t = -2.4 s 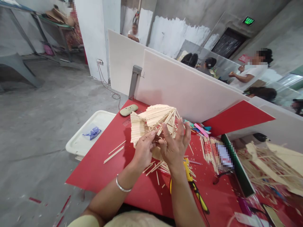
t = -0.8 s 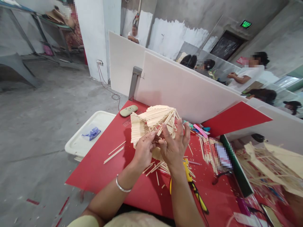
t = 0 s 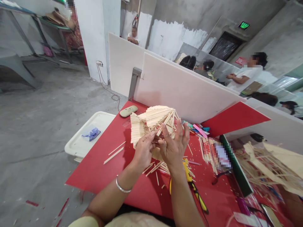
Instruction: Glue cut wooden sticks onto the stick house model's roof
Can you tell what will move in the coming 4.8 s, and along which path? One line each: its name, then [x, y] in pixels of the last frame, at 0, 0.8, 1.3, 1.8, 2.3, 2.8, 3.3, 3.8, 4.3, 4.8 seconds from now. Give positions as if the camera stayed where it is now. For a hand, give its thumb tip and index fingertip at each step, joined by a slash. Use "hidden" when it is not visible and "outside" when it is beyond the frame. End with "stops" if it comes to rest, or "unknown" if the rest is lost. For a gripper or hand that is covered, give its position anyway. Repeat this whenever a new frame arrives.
left hand: [155, 132]/[159, 132] [156, 133]/[159, 132] [155, 134]/[159, 133] [156, 134]/[159, 132] [152, 143]/[155, 136] [169, 183]/[169, 181] [161, 178]/[161, 176] [162, 169]/[159, 168] [160, 176]/[158, 178] [152, 175]/[149, 175]
right hand: [160, 139]/[163, 125] [159, 139]/[163, 125] [160, 139]/[163, 125] [161, 138]/[163, 125] [168, 149]/[179, 132] [207, 184]/[208, 176] [203, 190]/[200, 185] [201, 191]/[197, 185] [199, 191]/[195, 185] [183, 191]/[178, 185]

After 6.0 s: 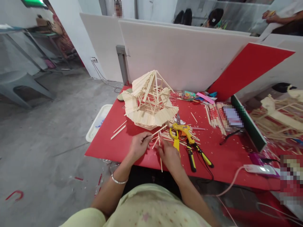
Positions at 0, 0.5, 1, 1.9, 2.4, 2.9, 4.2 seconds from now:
thin wooden stick: [159, 131] [130, 120] [125, 109] [138, 98] [134, 101] [173, 151] [173, 146]
left hand: [152, 136]/[153, 138] [130, 127]/[132, 125] [123, 111]/[125, 113] [139, 97]/[139, 105] [133, 107]/[134, 111] [178, 152]/[175, 155] [176, 142]/[175, 144]
right hand: [158, 145]/[160, 137] [169, 129]/[165, 127] [109, 195]/[105, 182] [146, 97]/[143, 86] [169, 96]/[166, 84] [179, 141]/[173, 144] [196, 141]/[194, 137]

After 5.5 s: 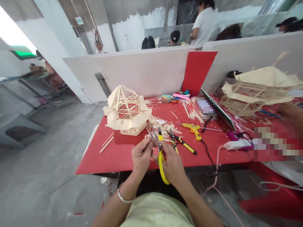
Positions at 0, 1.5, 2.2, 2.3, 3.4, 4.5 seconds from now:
scissors with yellow and red handles: [160, 153] [149, 174] [146, 177] [145, 178] [143, 172] hidden
thin wooden stick: [150, 140] [135, 159] [137, 160] [135, 161] [128, 162] [124, 160]
left hand: [152, 143]/[153, 139] [134, 165]/[134, 157] [136, 167]/[135, 159] [134, 165]/[134, 158] [127, 162]/[130, 156] [124, 159]/[127, 156]
right hand: [157, 154]/[159, 142] [142, 179]/[145, 161] [138, 180]/[141, 167] [140, 178]/[141, 166] [143, 171]/[146, 158] unknown

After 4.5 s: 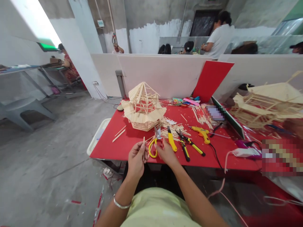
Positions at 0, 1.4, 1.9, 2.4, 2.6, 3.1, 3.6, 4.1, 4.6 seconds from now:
yellow utility knife: [171, 140] [168, 141] [158, 145] [158, 146] [160, 145] [171, 134] [176, 142] stops
thin wooden stick: [144, 146] [146, 141] [145, 144] [146, 147] [146, 146] [144, 130] [139, 109] [134, 96] [135, 95]
left hand: [145, 145]/[146, 144] [146, 138]/[149, 138] [147, 142]/[149, 139] [147, 145]/[150, 139] [149, 148]/[151, 140] [145, 134]/[147, 131] [137, 112]/[138, 118] [133, 102]/[135, 108] [134, 97]/[136, 104]

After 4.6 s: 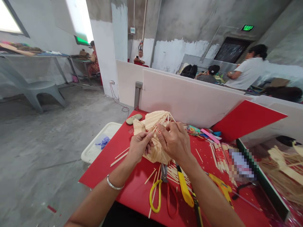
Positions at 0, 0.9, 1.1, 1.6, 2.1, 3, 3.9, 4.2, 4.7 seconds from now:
thin wooden stick: [155, 129] [155, 129] [155, 129] [155, 129] [155, 129] [154, 129] [183, 173] [185, 179] [192, 205]
left hand: [154, 133]/[152, 139] [154, 133]/[153, 137] [154, 133]/[153, 137] [154, 135]/[154, 140] [154, 136]/[155, 141] [150, 140]/[151, 143] [179, 189]/[178, 190] [182, 196]/[181, 198] [187, 226]/[186, 226]
right hand: [158, 135]/[157, 123] [158, 133]/[158, 121] [158, 133]/[158, 122] [160, 132]/[158, 121] [160, 133]/[158, 121] [164, 137]/[161, 123] [183, 183]/[175, 177] [185, 190]/[177, 183] [192, 219]/[183, 211]

